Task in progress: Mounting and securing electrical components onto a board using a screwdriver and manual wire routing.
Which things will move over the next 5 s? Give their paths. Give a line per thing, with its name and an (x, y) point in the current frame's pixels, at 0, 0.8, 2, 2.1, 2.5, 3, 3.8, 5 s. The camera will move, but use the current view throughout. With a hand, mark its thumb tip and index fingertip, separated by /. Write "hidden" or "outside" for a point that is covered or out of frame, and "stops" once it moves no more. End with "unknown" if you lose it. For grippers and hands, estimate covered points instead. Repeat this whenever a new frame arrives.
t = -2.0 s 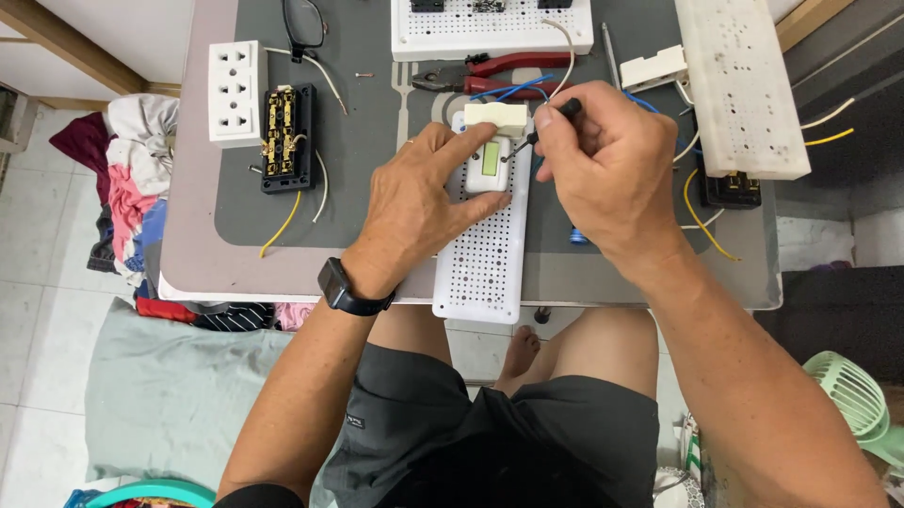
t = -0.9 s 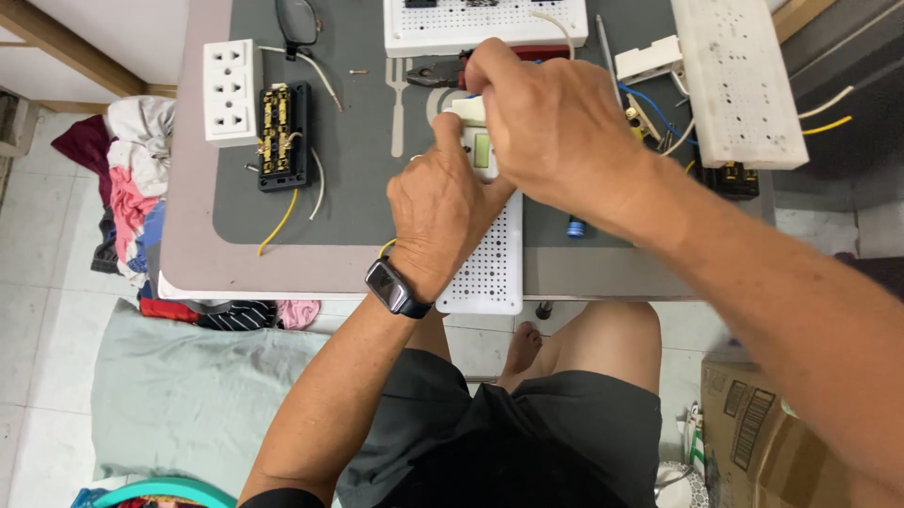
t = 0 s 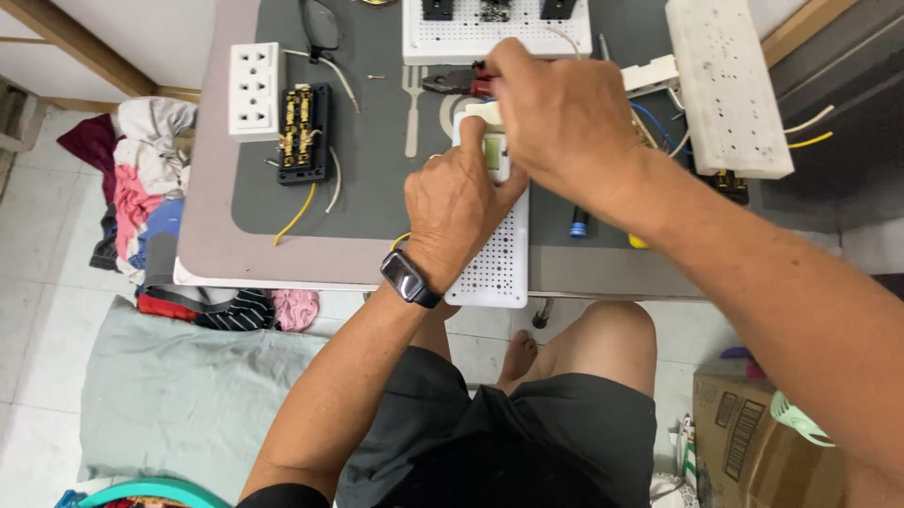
left hand: (521, 159)/(476, 141) (510, 149)/(464, 175) (512, 150)/(463, 173) (509, 151)/(462, 172) (509, 146)/(464, 171) (513, 156)/(464, 169) (514, 155)/(462, 175) (514, 149)/(460, 163)
right hand: (499, 84)/(500, 74) (512, 117)/(491, 94) (496, 103)/(477, 83) (513, 108)/(488, 81) (501, 127)/(480, 100) (505, 107)/(502, 99) (516, 112)/(509, 94) (517, 118)/(494, 98)

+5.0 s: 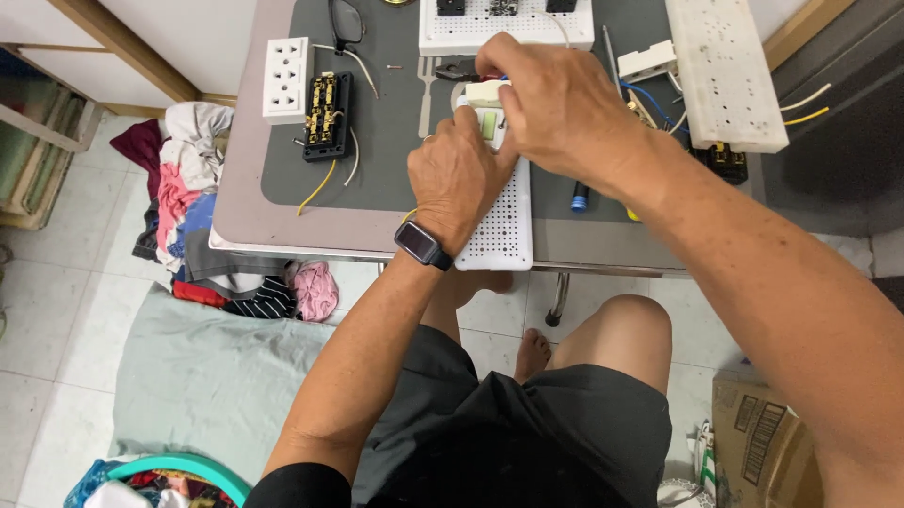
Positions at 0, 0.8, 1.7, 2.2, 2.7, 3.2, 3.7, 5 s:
small black screwdriver: hidden (512, 116) (515, 194) (516, 199) (519, 209) (514, 205) (511, 201) (635, 328)
white switch with green rocker and wires: (489, 126) (488, 128) (485, 106) (397, 81) (272, 47) (264, 141) hidden hidden
left hand: (519, 125)/(470, 139) (515, 130)/(470, 129) (502, 99)/(475, 125) unknown
right hand: (518, 88)/(497, 69) (522, 79)/(511, 62) (523, 211)/(518, 196) (517, 220)/(513, 209) (529, 221)/(524, 209) (531, 220)/(519, 207) (522, 218)/(517, 203) (643, 327)/(635, 316)

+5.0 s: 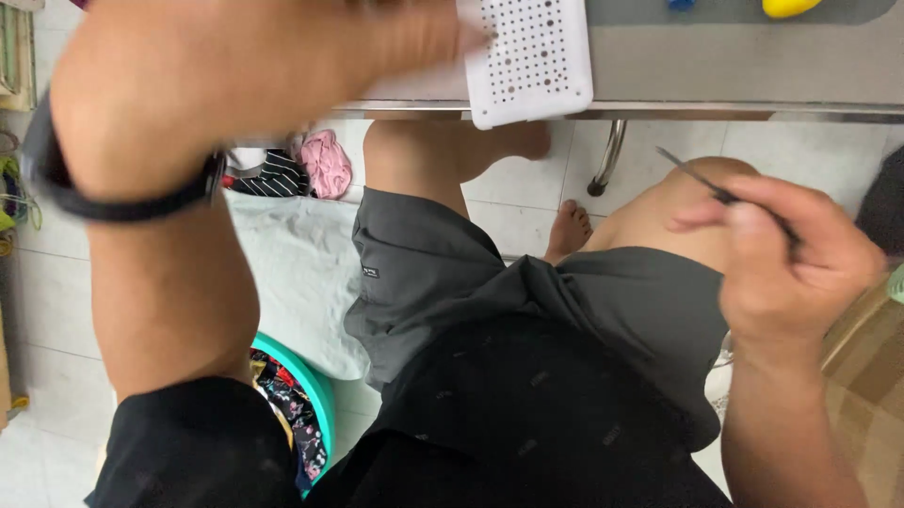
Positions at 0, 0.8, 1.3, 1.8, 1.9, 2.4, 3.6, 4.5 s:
small black screwdriver: (727, 198) (704, 235) (716, 223) outside outside outside hidden hidden
white perforated mounting board: (525, 49) (525, 49) (525, 49) (525, 49) (525, 49) outside stops
left hand: (455, 78)/(454, 40) (539, 145)/(535, 144) (424, 201)/(426, 194) outside outside (539, 0)/outside outside (530, 12)/outside
right hand: (742, 197)/(731, 181) (717, 234)/(709, 225) (715, 228)/(731, 229) outside outside outside outside outside

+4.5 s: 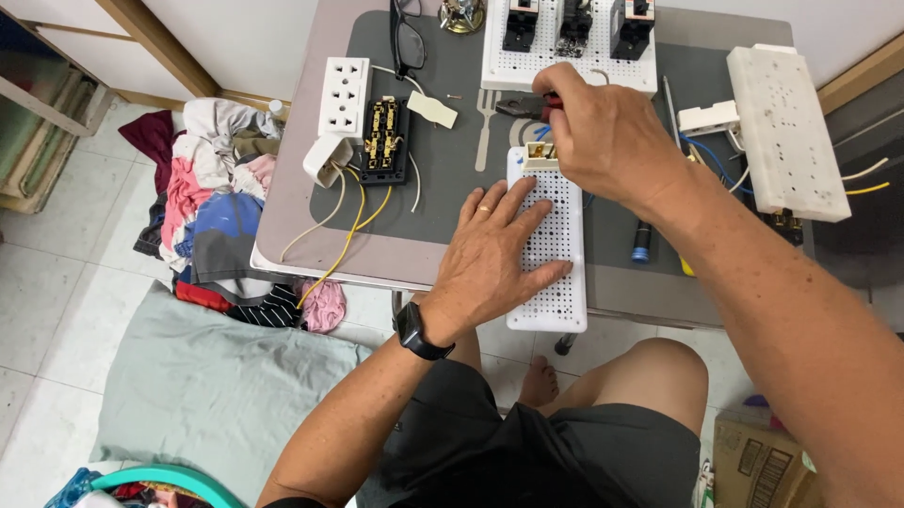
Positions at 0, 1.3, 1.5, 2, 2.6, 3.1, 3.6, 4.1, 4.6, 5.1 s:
small black screwdriver: hidden hidden hidden hidden hidden hidden hidden (556, 236) (561, 229) (573, 246)
cream fuse holder base with wires: (544, 155) (544, 155) (544, 155) (544, 155) (544, 155) (544, 155) (557, 156) (561, 143) hidden hidden
left hand: (567, 265)/(548, 203) (566, 266)/(546, 203) (566, 267)/(546, 205) (566, 266)/(545, 204) (564, 266)/(544, 205) (564, 263)/(545, 203) (543, 175)/(542, 126) (553, 154)/(541, 137) (599, 55)/(593, 35) (377, 34)/(358, 30)
right hand: (561, 110)/(548, 91) (557, 112)/(546, 100) (553, 106)/(553, 100) (556, 114)/(540, 101) (550, 105)/(547, 98) (551, 105)/(556, 93) (603, 113)/(591, 105) (571, 252)/(557, 230) (575, 247)/(563, 228) (575, 248)/(566, 233)

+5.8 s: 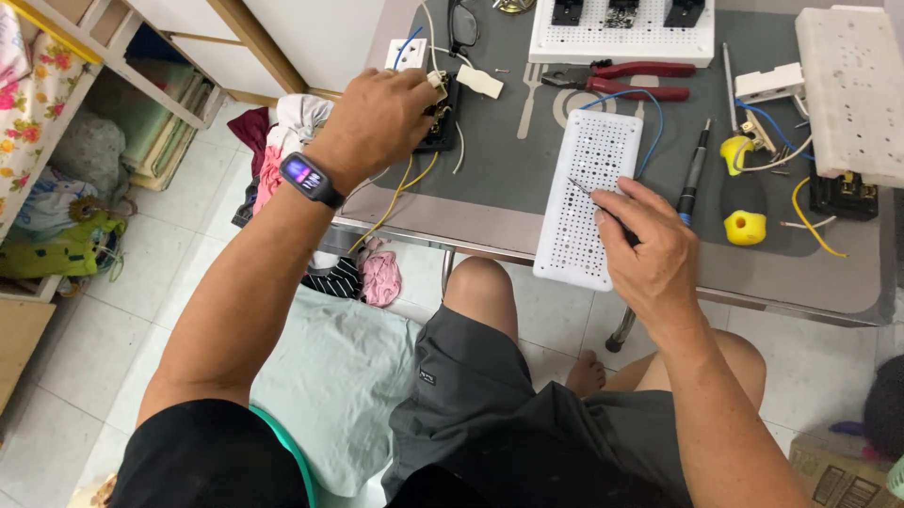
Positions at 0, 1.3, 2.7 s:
small black screwdriver: (603, 209) (644, 387) (573, 316)
cream fuse holder base with wires: (436, 86) (440, 179) hidden
white perforated mounting board: (589, 200) (594, 221) (428, 100)
left hand: (430, 114)/(424, 106) (625, 362)/(616, 351) (445, 163)/(440, 114)
right hand: (604, 216)/(595, 194) (634, 390)/(634, 370) (570, 318)/(564, 323)

